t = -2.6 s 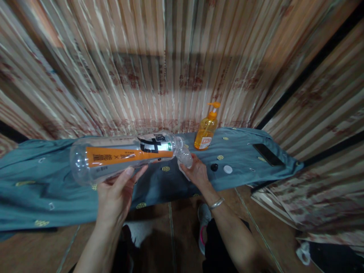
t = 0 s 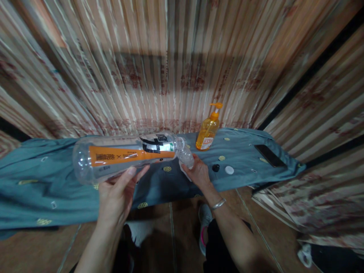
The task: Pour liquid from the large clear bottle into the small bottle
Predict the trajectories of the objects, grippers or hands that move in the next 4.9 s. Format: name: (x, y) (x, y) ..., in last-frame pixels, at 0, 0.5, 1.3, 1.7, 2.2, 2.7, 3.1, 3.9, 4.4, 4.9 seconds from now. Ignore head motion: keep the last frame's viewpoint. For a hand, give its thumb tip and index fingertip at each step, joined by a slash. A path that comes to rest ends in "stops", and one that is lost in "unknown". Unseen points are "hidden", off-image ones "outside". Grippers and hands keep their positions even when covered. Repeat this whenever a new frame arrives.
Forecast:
left hand: (140, 164)/(130, 163) (140, 164)/(125, 154) (140, 165)/(128, 158) (141, 165)/(128, 157) (140, 165)/(129, 163) (141, 165)/(129, 165) (139, 165)/(129, 163) stops

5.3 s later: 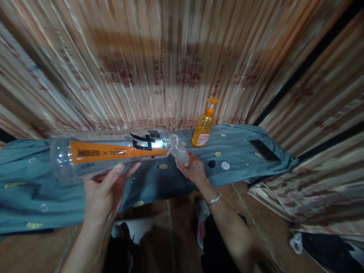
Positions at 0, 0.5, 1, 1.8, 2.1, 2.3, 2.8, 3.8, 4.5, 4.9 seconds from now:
left hand: (128, 160)/(115, 160) (127, 162)/(116, 160) (126, 162)/(114, 159) (129, 161)/(112, 151) (129, 160)/(111, 149) (129, 161)/(114, 157) (130, 160)/(109, 142) (129, 159)/(107, 139) (130, 161)/(109, 143) (129, 162)/(114, 157)

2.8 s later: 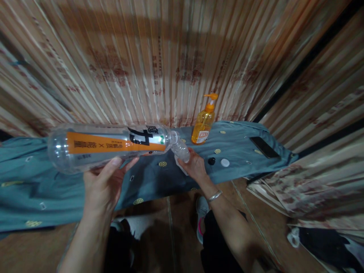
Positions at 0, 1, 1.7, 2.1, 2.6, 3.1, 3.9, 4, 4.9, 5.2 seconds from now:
left hand: (128, 155)/(106, 137) (126, 155)/(104, 135) (128, 156)/(106, 139) (127, 157)/(112, 153) (128, 157)/(110, 154) (126, 157)/(108, 147) (128, 157)/(107, 143) stops

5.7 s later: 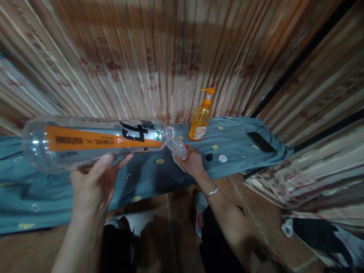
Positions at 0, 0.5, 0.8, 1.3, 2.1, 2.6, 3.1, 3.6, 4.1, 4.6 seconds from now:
left hand: (120, 153)/(100, 146) (118, 154)/(98, 140) (118, 152)/(101, 148) (120, 152)/(98, 138) (121, 152)/(99, 140) (121, 151)/(99, 137) (122, 151)/(98, 134) (121, 152)/(97, 136) (121, 153)/(98, 141) (120, 153)/(101, 148)

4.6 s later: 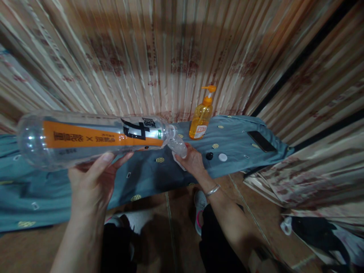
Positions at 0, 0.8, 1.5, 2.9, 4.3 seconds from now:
left hand: (120, 151)/(101, 146) (121, 150)/(96, 134) (122, 150)/(96, 135) stops

